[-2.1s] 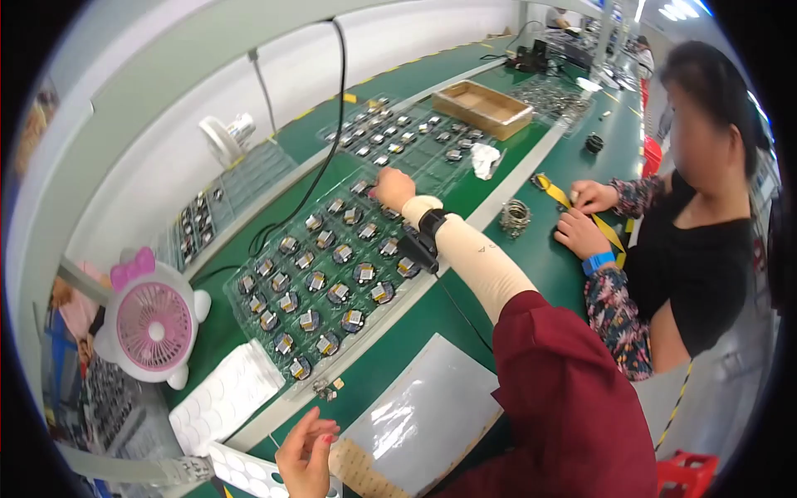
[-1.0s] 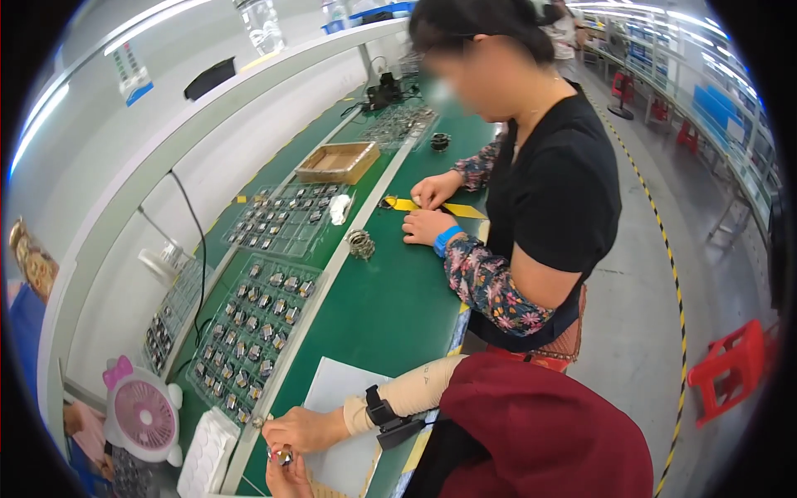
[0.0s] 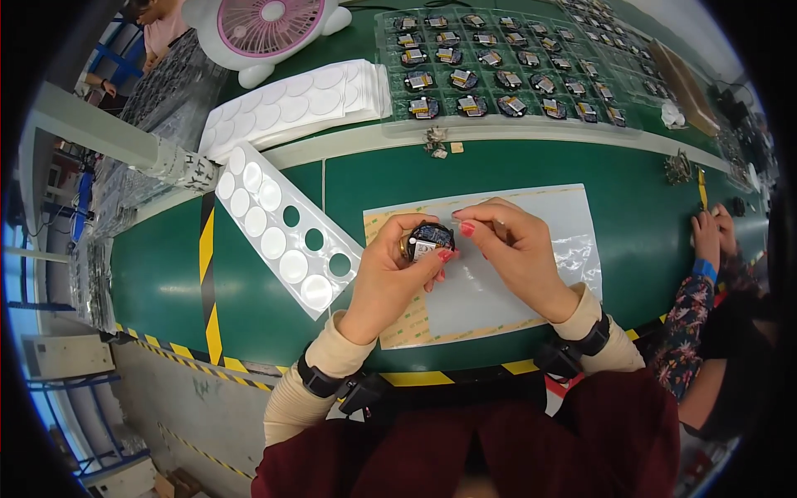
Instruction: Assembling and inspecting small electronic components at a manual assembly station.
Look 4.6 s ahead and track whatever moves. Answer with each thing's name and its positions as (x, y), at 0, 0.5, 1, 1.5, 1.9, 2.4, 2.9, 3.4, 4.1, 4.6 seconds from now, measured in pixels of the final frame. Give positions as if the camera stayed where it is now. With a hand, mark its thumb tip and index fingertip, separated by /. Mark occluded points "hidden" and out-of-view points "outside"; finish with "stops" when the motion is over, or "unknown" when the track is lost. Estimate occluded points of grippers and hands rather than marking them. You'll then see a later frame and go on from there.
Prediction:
metal tweezers: (498, 229) (492, 250) (504, 223) (521, 215) (509, 228) (497, 229) (481, 261) (504, 256) (489, 254) (507, 242)
left hand: (438, 253)/(434, 229) (446, 260)/(445, 226) (449, 262)/(446, 231) (440, 256)/(447, 237) (445, 252)/(452, 243) (443, 258)/(446, 244) (446, 261)/(448, 256) (428, 245)/(437, 238) (441, 260)/(446, 251) (428, 244)/(436, 236)
right hand: (470, 228)/(461, 217) (469, 244)/(468, 236) (476, 232)/(473, 233) (486, 218)/(481, 215) (479, 226)/(474, 219) (476, 234)/(467, 224) (473, 247)/(476, 241) (474, 259)/(473, 254) (469, 247)/(476, 239) (474, 242)/(488, 240)

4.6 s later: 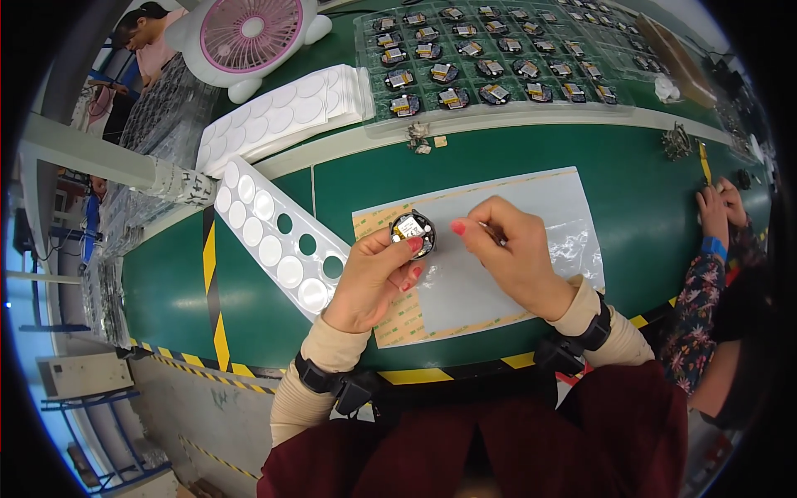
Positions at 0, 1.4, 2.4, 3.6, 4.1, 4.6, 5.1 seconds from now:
round black electronic module: (412, 233) (422, 240) (416, 243) (418, 226) (392, 149) (551, 36) (557, 36)
metal tweezers: (493, 234) (470, 234) (510, 205) (492, 211) (559, 186) (624, 187) (621, 182)
left hand: (414, 242)/(422, 233) (427, 250)/(436, 229) (422, 253)/(435, 233) (425, 242)/(425, 206) (400, 156)/(408, 137) (562, 37)/(556, 29) (566, 51)/(549, 37)
right hand: (460, 236)/(473, 233) (452, 243)/(469, 243) (488, 192)/(483, 197) (477, 200)/(457, 199) (557, 169)/(546, 174) (604, 167)/(595, 164) (603, 167)/(598, 164)

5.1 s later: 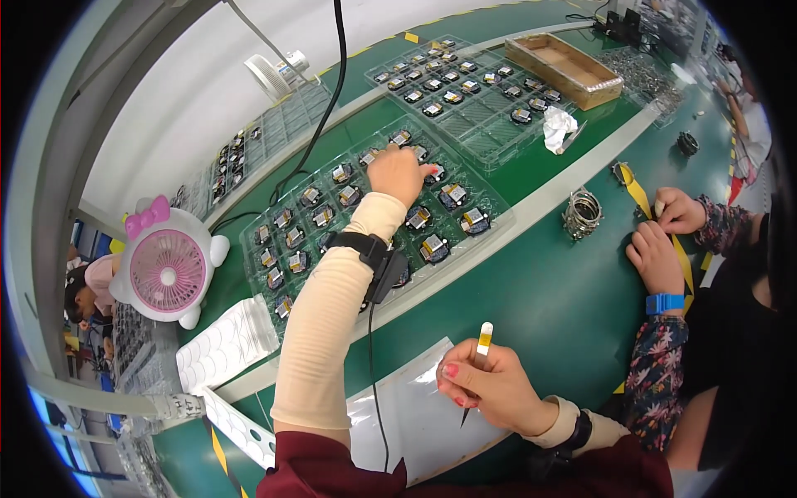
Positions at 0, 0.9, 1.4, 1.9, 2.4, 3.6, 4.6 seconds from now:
round black electronic module: (433, 174) (440, 347) (423, 375) (396, 350) (400, 361) (391, 191) (430, 178)
round black electronic module: (453, 195) (453, 195) (453, 195) (453, 195) (453, 195) (453, 195) (450, 341)
metal tweezers: (477, 369) (479, 357) (452, 386) (473, 368) (465, 359) (533, 351) (515, 342)
left hand: (429, 168)/(408, 161) (437, 368)/(442, 352) (417, 393)/(420, 385) (384, 372)/(390, 355) (391, 376)/(393, 363) (384, 191)/(380, 186) (447, 343)/(450, 325)
right hand: (449, 367)/(443, 367) (456, 346)/(446, 333) (438, 378)/(437, 383) (442, 363)/(435, 356) (434, 364)/(436, 359) (500, 345)/(497, 339) (489, 342)/(487, 323)

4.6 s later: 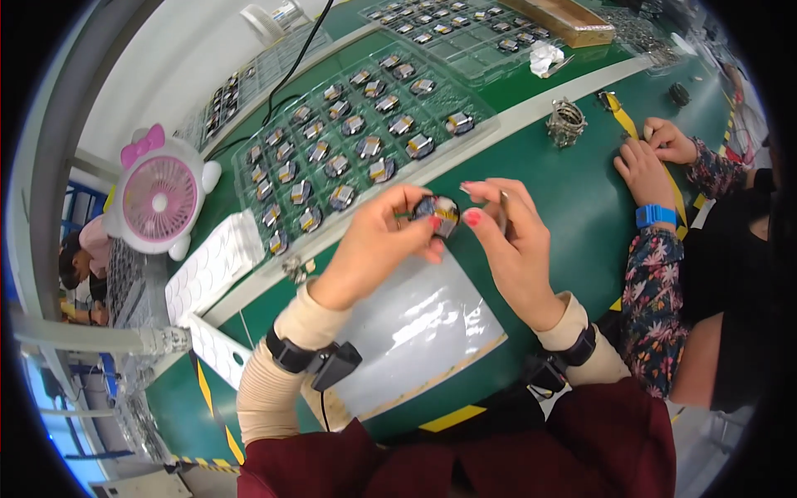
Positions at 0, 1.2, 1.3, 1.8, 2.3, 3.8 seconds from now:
round black electronic module: (436, 217) (372, 286) (345, 263) (360, 267) (372, 282) (366, 280)
metal tweezers: (503, 214) (401, 313) (393, 361) (428, 257) (413, 271) (411, 280)
left hand: (433, 215)/(436, 202) (360, 289)/(364, 282) (339, 274)/(344, 267) (351, 278)/(349, 267) (367, 293)/(354, 284) (365, 291)/(351, 283)
right hand: (476, 214)/(473, 193) (382, 287)/(383, 287) (371, 329)/(370, 328) (387, 264)/(383, 267) (390, 276)/(394, 274) (391, 271)/(385, 263)

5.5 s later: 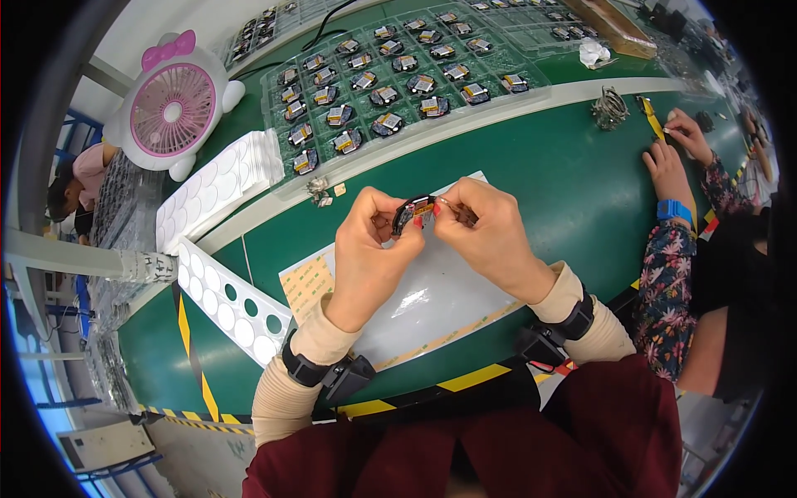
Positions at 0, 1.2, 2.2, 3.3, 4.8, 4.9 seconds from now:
round black electronic module: (415, 214) (408, 204) (388, 195) (408, 209) (383, 197) (383, 197)
metal tweezers: (460, 213) (474, 197) (458, 228) (477, 195) (438, 273) (456, 235)
left hand: (415, 223)/(399, 208) (408, 209)/(397, 202) (388, 199)/(390, 187) (412, 214)/(406, 203) (387, 201)/(384, 190) (386, 200)/(382, 190)
right hand: (441, 211)/(449, 210) (438, 202)/(439, 209) (433, 224)/(444, 227) (447, 199)/(454, 206) (419, 265)/(426, 262) (425, 245)/(432, 241)

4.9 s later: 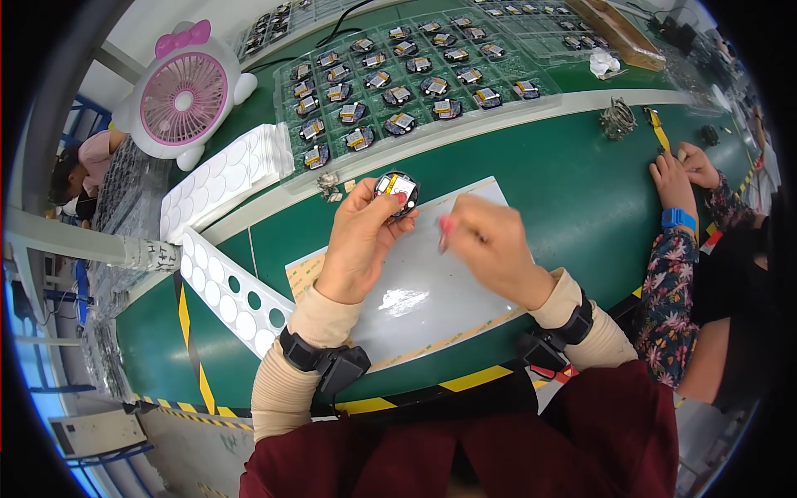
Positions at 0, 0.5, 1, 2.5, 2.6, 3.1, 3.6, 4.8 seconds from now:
round black electronic module: (396, 194) (409, 201) (419, 209) (415, 208) (413, 209) (408, 197) (400, 210) (417, 296)
metal tweezers: (467, 234) (467, 201) (479, 204) (479, 207) (483, 206) (489, 204) (530, 206) (473, 340)
left hand: (399, 197)/(395, 187) (414, 208)/(408, 195) (424, 214)/(417, 205) (423, 212)/(421, 206) (420, 210)/(420, 203) (408, 200)/(418, 191) (401, 210)/(406, 185) (414, 316)/(421, 280)
right hand: (437, 242)/(444, 239) (444, 209)/(440, 200) (451, 204)/(461, 211) (451, 207)/(464, 209) (455, 206)/(465, 213) (458, 185)/(453, 184) (538, 169)/(501, 176) (466, 340)/(456, 325)

